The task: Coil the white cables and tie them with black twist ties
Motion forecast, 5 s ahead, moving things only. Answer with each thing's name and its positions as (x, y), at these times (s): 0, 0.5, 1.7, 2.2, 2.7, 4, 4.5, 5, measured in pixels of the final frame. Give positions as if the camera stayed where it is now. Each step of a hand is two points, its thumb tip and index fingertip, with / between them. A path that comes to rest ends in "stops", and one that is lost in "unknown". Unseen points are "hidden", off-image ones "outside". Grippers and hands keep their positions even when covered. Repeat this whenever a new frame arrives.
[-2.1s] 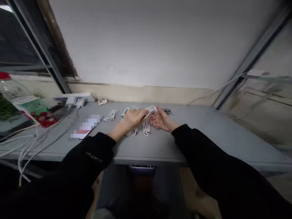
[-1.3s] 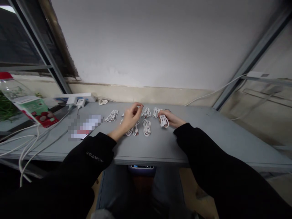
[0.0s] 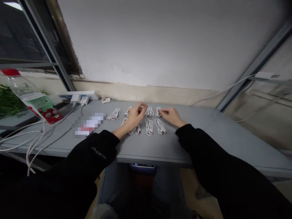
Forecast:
coiled white cable: (115, 114) (115, 114) hidden (121, 114) (119, 100) (153, 113) (150, 116) (155, 118)
left hand: (146, 106)/(147, 109) (133, 102)/(134, 102) (122, 112)/(116, 109) (120, 115)/(119, 113) (122, 104)/(118, 102) (149, 114)/(148, 117) (148, 117)/(147, 117) (152, 120)/(151, 123)
right hand: (159, 110)/(161, 116) (172, 104)/(170, 110) (169, 107)/(168, 111) (168, 107)/(167, 111) (168, 107)/(167, 111) (159, 113)/(155, 111) (153, 115)/(150, 116) (152, 119)/(152, 116)

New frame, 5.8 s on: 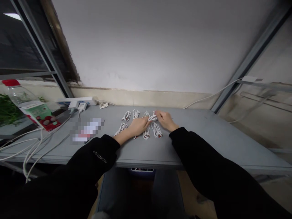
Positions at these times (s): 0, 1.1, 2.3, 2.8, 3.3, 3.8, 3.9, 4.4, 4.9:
coiled white cable: (151, 119) (141, 110) stops
left hand: (150, 121)/(148, 121) (143, 111)/(142, 116) stops
right hand: (155, 111)/(154, 117) (167, 116)/(166, 117) (161, 115)/(160, 116) (163, 115)/(160, 115) (162, 114)/(162, 115) (166, 109)/(165, 109) (167, 108)/(167, 109) (168, 107)/(171, 109) (167, 109)/(169, 109)

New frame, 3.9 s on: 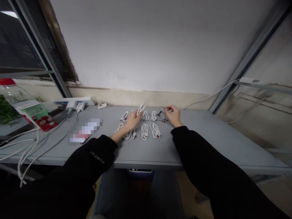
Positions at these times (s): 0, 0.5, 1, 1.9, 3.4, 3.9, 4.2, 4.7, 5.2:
coiled white cable: (141, 109) (140, 109) (140, 109) (141, 109) (141, 110) (141, 110) (141, 110) (146, 116) (145, 111)
black twist tie: (163, 109) (165, 109) (165, 111) (167, 110) (163, 105) (160, 106) (164, 105) (146, 113) (147, 115)
left hand: (142, 111)/(140, 117) (142, 111)/(140, 116) (142, 111)/(140, 116) (142, 112)/(140, 117) (143, 111)/(140, 117) (143, 111)/(140, 117) (143, 111)/(141, 117) (148, 121)/(147, 120) (145, 114)/(145, 118)
right hand: (166, 109)/(165, 109) (167, 107)/(170, 109) (166, 109)/(168, 109) (166, 110)/(164, 110) (166, 106)/(162, 106) (163, 110)/(159, 112) (164, 105)/(163, 105) (151, 117)/(146, 116) (151, 116)/(148, 115)

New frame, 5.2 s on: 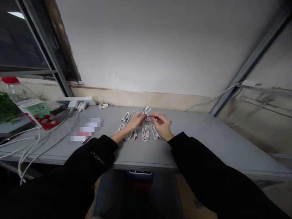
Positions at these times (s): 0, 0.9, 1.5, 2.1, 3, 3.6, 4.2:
coiled white cable: (146, 112) (145, 116) (147, 118) (149, 116) (147, 117) (149, 115) (152, 114)
left hand: (146, 114)/(146, 119) (147, 110)/(144, 120) (148, 113)/(146, 123) (151, 112)/(149, 120) (151, 115)/(151, 118) (152, 117)/(151, 114) (150, 118)/(151, 114)

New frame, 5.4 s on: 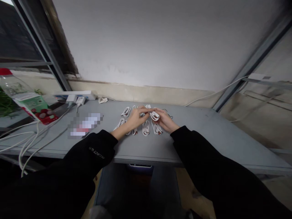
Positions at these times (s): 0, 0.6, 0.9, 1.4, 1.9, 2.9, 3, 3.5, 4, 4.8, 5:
coiled white cable: (154, 115) (151, 109) (151, 110) (149, 110) (150, 110) (116, 115) (114, 115) (109, 114) (110, 113) (112, 115) (112, 115)
left hand: (149, 113)/(155, 111) (148, 112)/(150, 100) (149, 112)/(151, 107) (150, 111)/(149, 105) (153, 111)/(152, 108) (118, 113)/(116, 110) (119, 112)/(116, 109) (116, 117)/(113, 114) (116, 114)/(114, 111) (128, 113)/(125, 111) (127, 111)/(124, 108)
right hand: (151, 108)/(153, 112) (151, 110)/(153, 114) (150, 110)/(153, 114) (150, 109)/(153, 115) (150, 110)/(154, 116) (160, 105)/(163, 112) (161, 105)/(164, 112) (162, 105)/(165, 111) (163, 108)/(165, 112) (159, 113)/(159, 114) (160, 111)/(160, 112)

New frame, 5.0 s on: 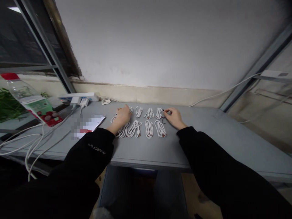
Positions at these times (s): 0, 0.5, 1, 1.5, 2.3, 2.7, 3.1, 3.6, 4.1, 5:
coiled white cable: (130, 110) (134, 102) (137, 105) (141, 107) (143, 107) (146, 111) (147, 112) (146, 111) (145, 110) (150, 114)
black twist tie: (164, 111) (167, 106) (162, 105) (156, 108) (153, 112) (154, 114) (154, 115) (153, 115) (152, 112) (149, 114)
left hand: (130, 112)/(127, 109) (132, 102)/(132, 101) (141, 107)/(141, 104) (149, 108)/(143, 116) (151, 108)/(151, 112) (153, 115)/(151, 116) (153, 115)/(153, 116) (154, 114)/(149, 118) (151, 111)/(150, 114) unknown
right hand: (164, 112)/(164, 113) (167, 108)/(167, 109) (163, 111)/(163, 111) (159, 111)/(157, 111) (155, 113)/(153, 113) (154, 115)/(153, 115) (153, 116)/(152, 116) (155, 116)/(154, 116) (153, 115)/(153, 115) (151, 117)/(149, 117)

